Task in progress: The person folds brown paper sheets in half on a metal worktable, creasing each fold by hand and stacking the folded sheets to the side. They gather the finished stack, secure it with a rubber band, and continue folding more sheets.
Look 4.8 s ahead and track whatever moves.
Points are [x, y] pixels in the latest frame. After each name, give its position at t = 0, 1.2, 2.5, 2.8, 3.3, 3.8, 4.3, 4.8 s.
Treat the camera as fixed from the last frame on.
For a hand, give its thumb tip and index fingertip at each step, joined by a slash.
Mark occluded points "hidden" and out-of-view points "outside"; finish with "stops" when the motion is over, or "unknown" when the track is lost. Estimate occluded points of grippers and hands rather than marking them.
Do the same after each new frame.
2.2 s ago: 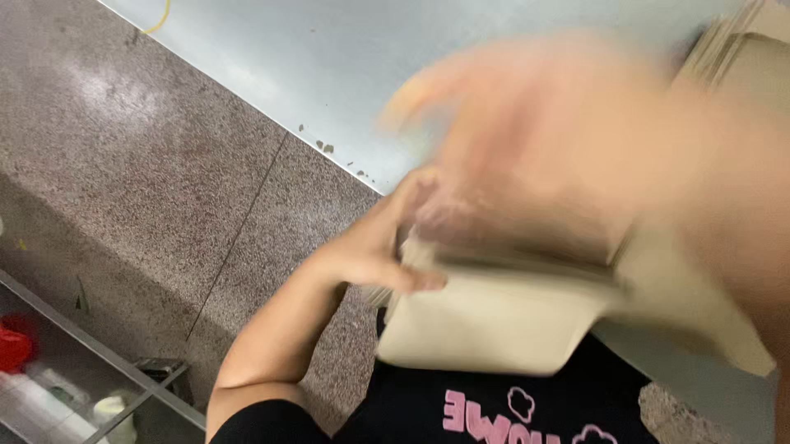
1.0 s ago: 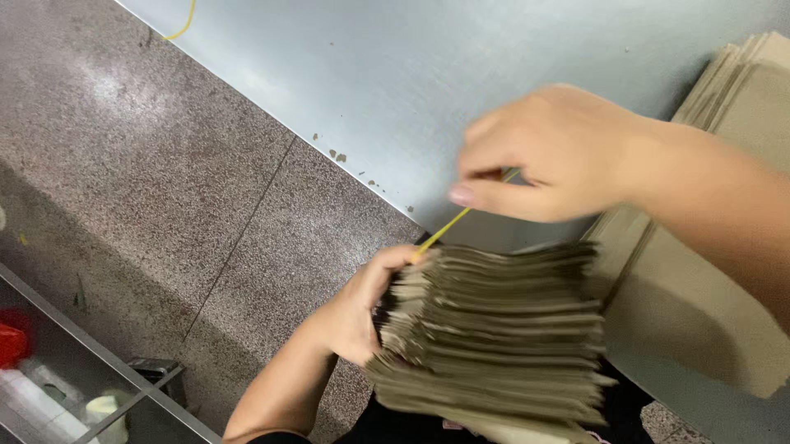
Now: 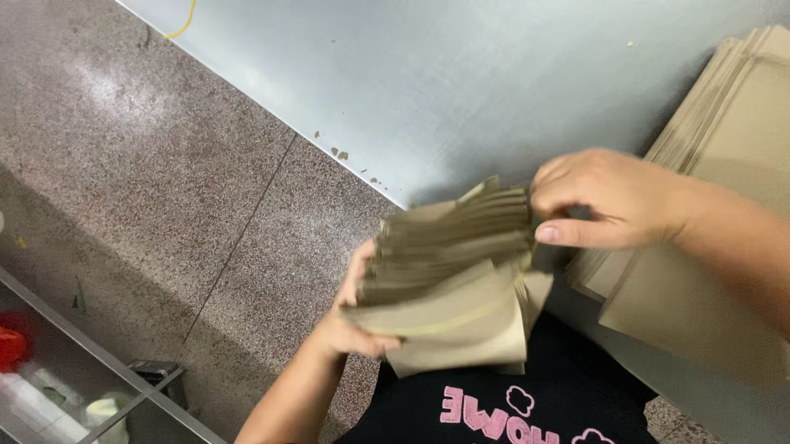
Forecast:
bundle of folded brown paper: [447, 281] [407, 269] [536, 95] [529, 94] [480, 120] outside stops
yellow rubber band: [469, 316] [420, 298] hidden hidden hidden outside stops
stack of flat brown paper sheets: [716, 203] [716, 203] [716, 203] [716, 203] [716, 203] [726, 237] [714, 223] [666, 199]
left hand: [397, 345]/[392, 236] [365, 284]/[381, 241] [475, 246]/[299, 82] [473, 217]/[314, 54] [477, 170]/[464, 109] [405, 43]/[263, 1] [633, 182]/[632, 106] [581, 162]/[575, 92]
right hand: [545, 244]/[575, 228] [501, 322]/[491, 294] [556, 229]/outside [571, 152]/outside [653, 202]/[697, 45] outside outside outside/[789, 173]

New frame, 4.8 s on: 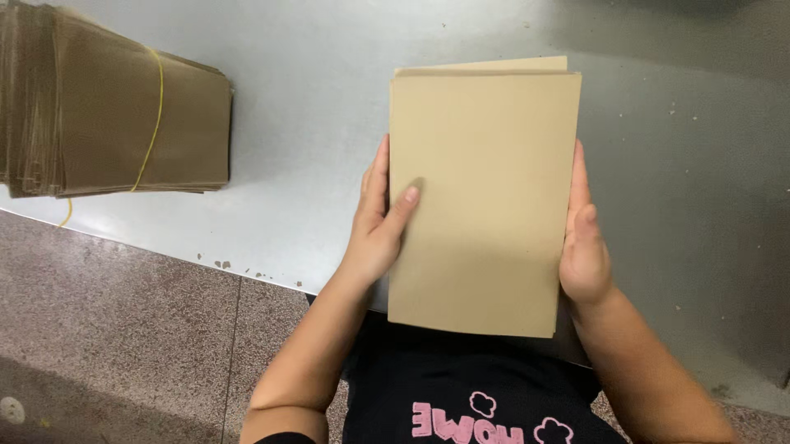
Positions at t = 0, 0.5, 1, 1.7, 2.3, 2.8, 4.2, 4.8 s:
brown paper sheet: hidden hidden [486, 189] [488, 179] [489, 165] [486, 130] [484, 135] [318, 150]
left hand: [416, 191]/[388, 138] [414, 188]/[376, 134] [447, 323]/[441, 306] [450, 303]/[452, 291] [414, 213]/[411, 197] [422, 135]/[409, 116] [428, 213]/[459, 180] [319, 222]/[332, 193]
right hand: [586, 206]/[569, 139] [590, 208]/[608, 152] [510, 334]/[509, 310] [517, 302]/[521, 294] [549, 269]/[553, 224] [562, 176]/[620, 118] [495, 329]/[491, 298] [498, 328]/[488, 301]

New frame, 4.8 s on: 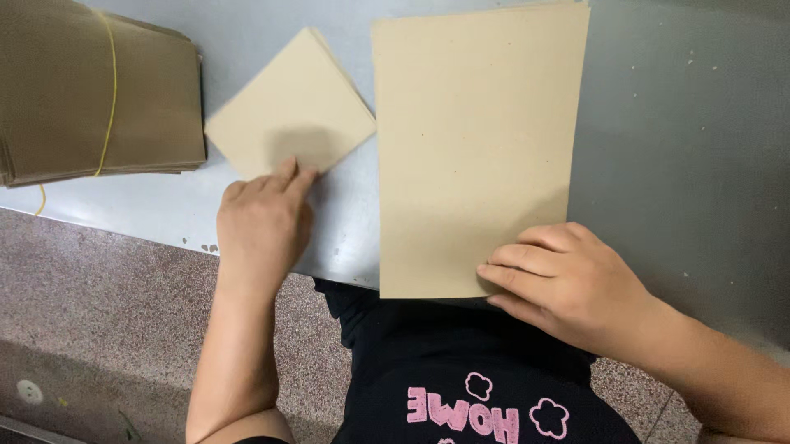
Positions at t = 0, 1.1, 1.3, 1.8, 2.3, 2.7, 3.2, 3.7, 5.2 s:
brown paper sheet: [291, 117] [281, 131] stops
brown paper sheet: [476, 154] [475, 151] [471, 152] [489, 93] [477, 86] [479, 86] [473, 88] [286, 102] [281, 126]
left hand: [302, 198]/[314, 166] [422, 296]/[430, 277] [398, 282]/[428, 244] [401, 155]/[384, 115] [404, 131]/[401, 104] [430, 161]/[407, 119] [419, 183]/[449, 146] [284, 186]/[303, 155] [374, 246]/[389, 229]
right hand: [494, 302]/[483, 275] [504, 299]/[483, 266] [519, 300]/[492, 267] [557, 161]/[580, 126] [542, 124]/[607, 50] [456, 218]/[458, 171] [507, 274]/[517, 245] [489, 299]/[475, 264] [521, 294]/[528, 287]

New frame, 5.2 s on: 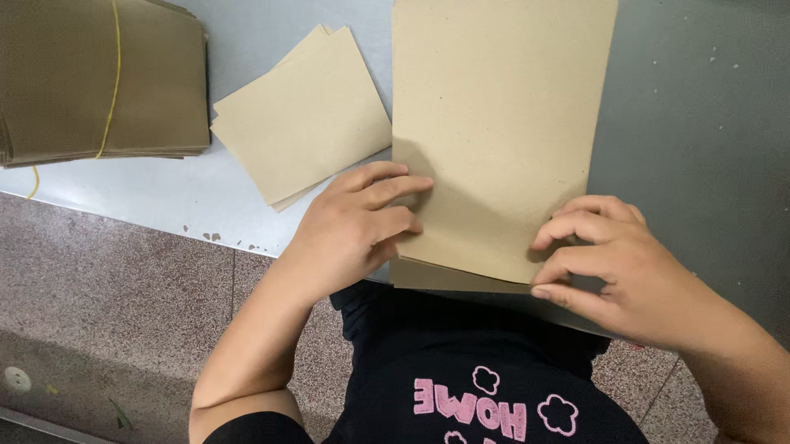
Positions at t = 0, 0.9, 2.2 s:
brown paper sheet: [496, 138] [507, 93] [500, 85]
left hand: [390, 243]/[408, 227] [433, 98]/[401, 109] [454, 184]/[483, 145]
right hand: [538, 298]/[545, 291] [574, 134]/[668, 58] [506, 298]/[504, 269]

